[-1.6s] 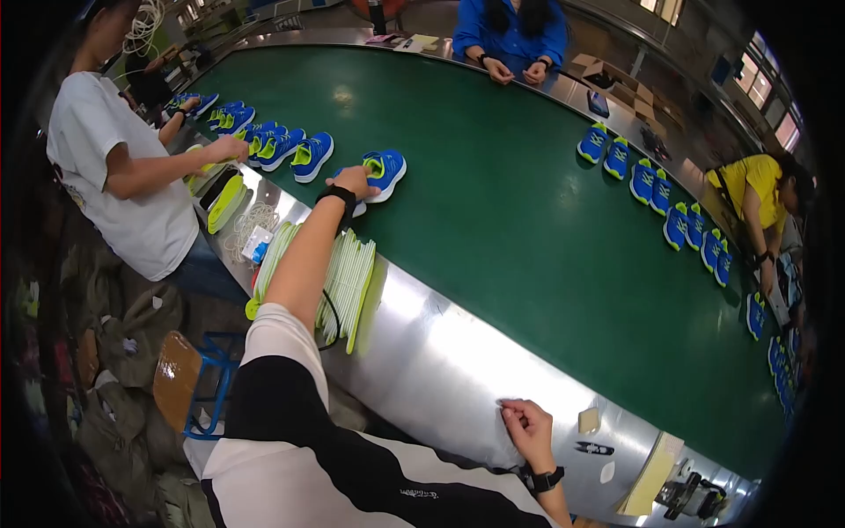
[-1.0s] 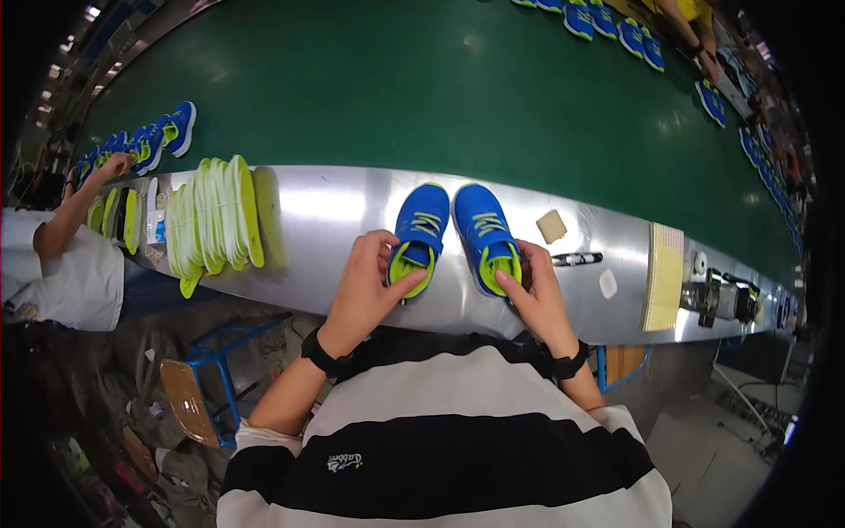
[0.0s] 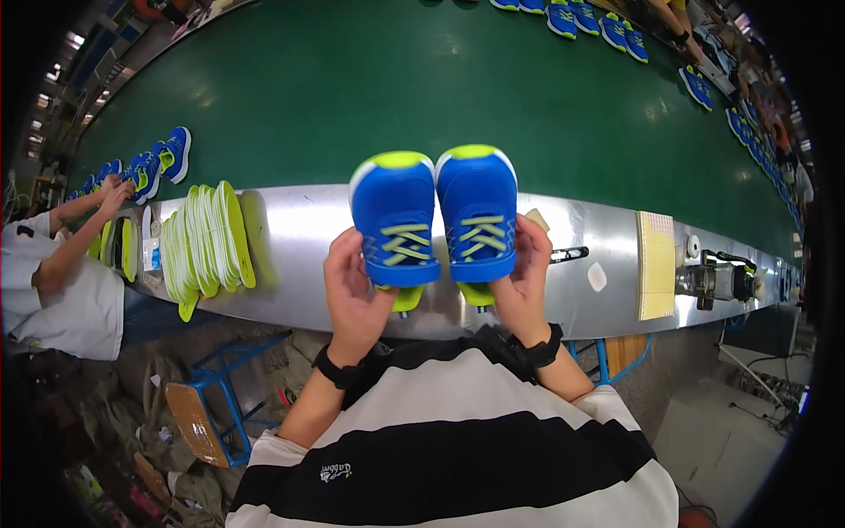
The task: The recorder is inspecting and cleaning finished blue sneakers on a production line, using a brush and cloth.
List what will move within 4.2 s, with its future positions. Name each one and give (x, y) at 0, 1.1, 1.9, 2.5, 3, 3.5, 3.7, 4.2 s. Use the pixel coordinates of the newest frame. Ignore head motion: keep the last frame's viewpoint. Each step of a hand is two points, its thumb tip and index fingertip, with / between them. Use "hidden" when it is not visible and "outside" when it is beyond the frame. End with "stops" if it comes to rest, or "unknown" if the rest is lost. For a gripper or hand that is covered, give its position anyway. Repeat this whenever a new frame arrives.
blue sneaker with lime lining: (393, 224) (408, 220) (419, 230) outside outside stops
blue sneaker with lime lining: (478, 222) (463, 219) (451, 213) outside outside stops
blue sneaker with lime lining: hidden hidden hidden hidden (168, 160) (168, 160) (172, 156) (199, 113)
blue sneaker with lime lining: (176, 154) (176, 154) (176, 154) (176, 154) (176, 154) (207, 150) (196, 162) (238, 118)
left hand: (397, 282)/(362, 236) (366, 231)/(404, 227) (363, 259)/(365, 246) (368, 271)/(370, 258) (274, 196)/(278, 190) (214, 174)/(198, 164) (193, 192)/(180, 176) (233, 146)/(219, 131)
right hand: (483, 265)/(509, 219) (496, 219)/(458, 214) (427, 264)/(416, 258) outside (416, 253)/(410, 238) (433, 257)/(428, 253) (434, 257)/(431, 253) (417, 253)/(414, 246)

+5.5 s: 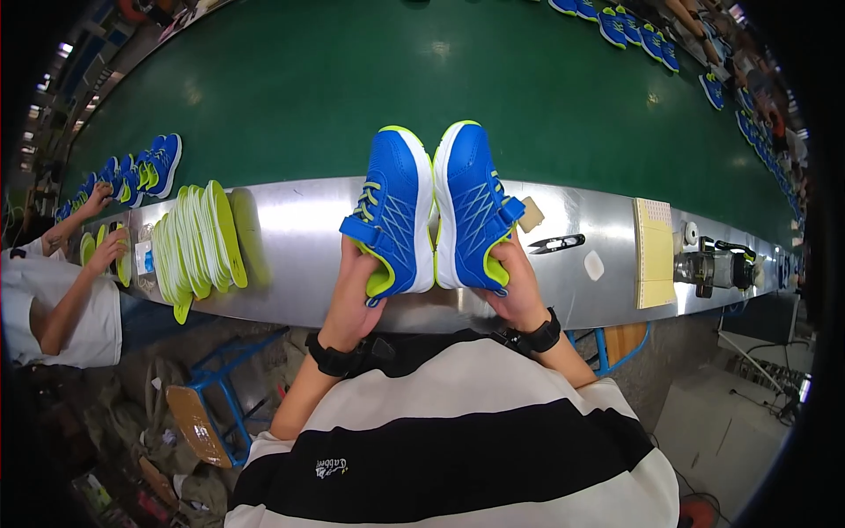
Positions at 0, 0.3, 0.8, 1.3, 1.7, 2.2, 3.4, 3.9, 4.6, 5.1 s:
blue sneaker with lime lining: (393, 211) (393, 217) (395, 243) (396, 230) (389, 230) (397, 261) (384, 209) (384, 208) (392, 211) (381, 231)
blue sneaker with lime lining: (473, 206) (476, 207) (458, 233) (460, 222) (457, 218) (476, 246) (456, 218) (458, 219) (461, 223) (433, 241)
left hand: (373, 247)/(373, 209) (382, 263)/(352, 214) (393, 276)/(363, 226) (359, 232)/(388, 225) (351, 231)/(380, 214) (374, 276)/(373, 231) (383, 267)/(357, 230) (380, 267)/(353, 230) (381, 273)/(354, 236) (375, 267)/(363, 240)
right hand: (485, 248)/(477, 206) (490, 248)/(498, 191) (465, 271)/(481, 212) (491, 214)/(462, 208) (490, 213)/(463, 196) (498, 256)/(491, 202) (464, 267)/(487, 222) (463, 270)/(489, 227) (463, 275)/(489, 231) (447, 273)/(448, 227)

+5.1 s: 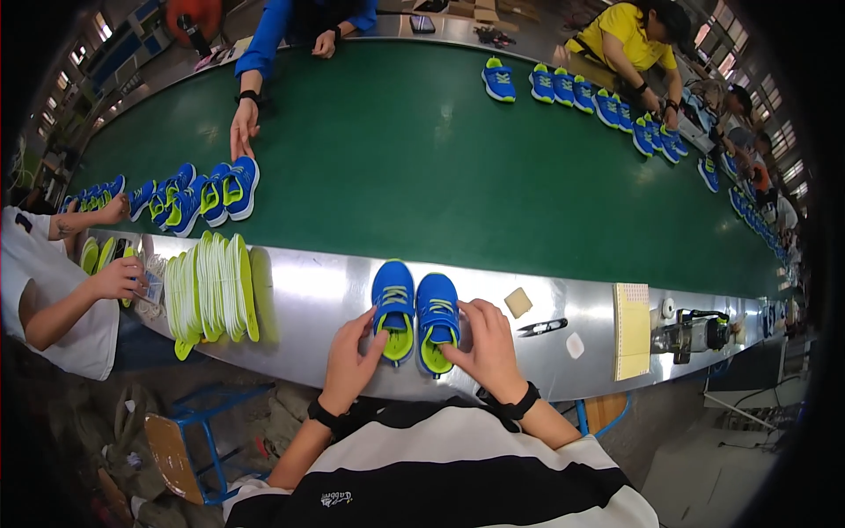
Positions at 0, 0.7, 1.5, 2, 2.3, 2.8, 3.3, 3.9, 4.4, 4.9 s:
blue sneaker with lime lining: (392, 309) (437, 240) (459, 90) stops
blue sneaker with lime lining: (437, 322) (449, 205) (488, 93) stops
blue sneaker with lime lining: hidden (172, 185) (172, 185) (172, 185) (178, 177) (334, 276) (351, 293) (364, 290) (361, 286) (361, 312)
blue sneaker with lime lining: hidden (186, 203) (186, 203) (200, 210) (213, 201) (411, 318) (436, 306) (436, 288) (434, 283) (424, 309)
left hand: (388, 339)/(379, 315) (260, 282)/(253, 271) (222, 296)/(210, 278) (198, 226)/(187, 194) (211, 211)/(199, 171) (362, 346)/(362, 308) (348, 319)/(344, 286) (355, 321)/(352, 285) (370, 332)/(335, 283) (363, 335)/(344, 295)
right hand: (450, 350)/(455, 311) (447, 218)/(455, 215) (447, 127)/(446, 118) (409, 333)/(404, 326) (408, 327)/(404, 321) (410, 328)/(429, 286) (451, 327)/(442, 314) (451, 314)/(445, 286) (445, 323)/(468, 277) (432, 341)/(452, 287)

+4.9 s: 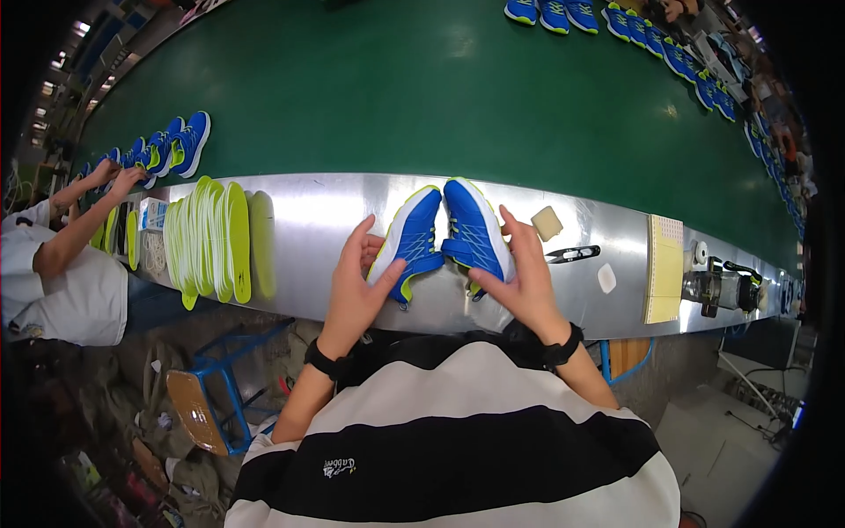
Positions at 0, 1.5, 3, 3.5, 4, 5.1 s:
blue sneaker with lime lining: (411, 243) (429, 249) (416, 240) (474, 153) (548, 2) (548, 2)
blue sneaker with lime lining: (475, 235) (503, 237) (464, 223) (497, 100) (579, 13) (579, 13)
left hand: (402, 266)/(378, 221) (404, 241)/(413, 228) (381, 255)/(389, 239) (388, 262)/(393, 259) (386, 261)/(390, 261) (395, 250)/(395, 247)
right hand: (480, 271)/(504, 209) (526, 242)/(512, 204) (464, 278)/(444, 260) (505, 119)/(517, 115) outside (426, 235)/(427, 230)

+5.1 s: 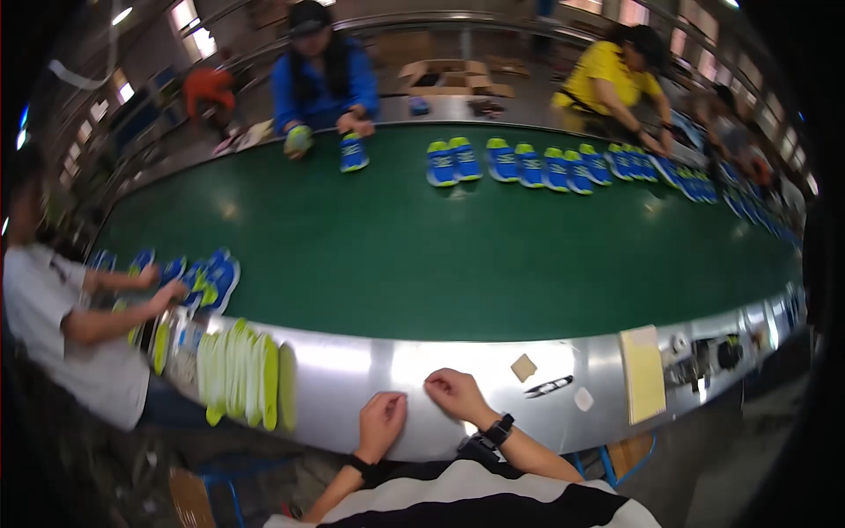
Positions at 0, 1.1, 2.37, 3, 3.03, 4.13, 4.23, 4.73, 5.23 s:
blue sneaker with lime lining: hidden hidden (414, 399) (403, 381) (401, 380) (408, 376) stops
blue sneaker with lime lining: hidden hidden (461, 396) (467, 372) (468, 371) (456, 366) (451, 370) (469, 362) (466, 359)
left hand: (402, 399)/(402, 396) (250, 243)/(241, 224) (407, 421)/(397, 396) (392, 408)/(379, 373) (394, 411)/(373, 372) (376, 376)/(406, 372) (377, 377)/(382, 366) (407, 408)/(393, 384) (438, 418)/(434, 385)
right hand: (427, 386)/(428, 382) (419, 391)/(419, 388) (472, 420)/(479, 387) (479, 402)/(482, 357) (479, 402)/(486, 353) (478, 359)/(453, 357) (475, 367)/(485, 345) (479, 386)/(476, 361) (465, 410)/(483, 351)

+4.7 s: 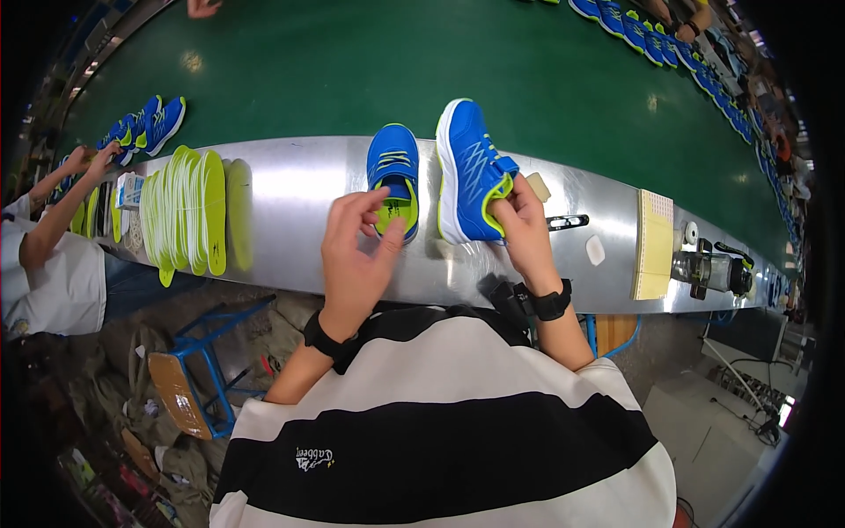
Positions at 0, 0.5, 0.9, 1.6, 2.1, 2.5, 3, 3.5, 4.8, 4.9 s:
blue sneaker with lime lining: (392, 178) (392, 178) (392, 178) (399, 171) (483, 58) outside stops
blue sneaker with lime lining: (473, 172) (473, 157) (460, 160) (451, 172) (512, 47) outside stops
left hand: (393, 220)/(375, 186) (436, 235)/(432, 188) (419, 229)/(420, 192) (380, 233)/(347, 188) (314, 243)/(310, 240) (308, 251)/(305, 249) (302, 247)/(297, 244) (298, 249)/(287, 237) (279, 238)/(274, 226) (278, 237)/(273, 225)
right hand: (486, 203)/(483, 170) (478, 225)/(505, 149) (457, 224)/(504, 151) (428, 199)/(422, 192) (492, 4)/(509, 9) outside (358, 125)/(352, 129) (327, 153)/(334, 154) (317, 131)/(318, 126) (313, 132)/(315, 125)

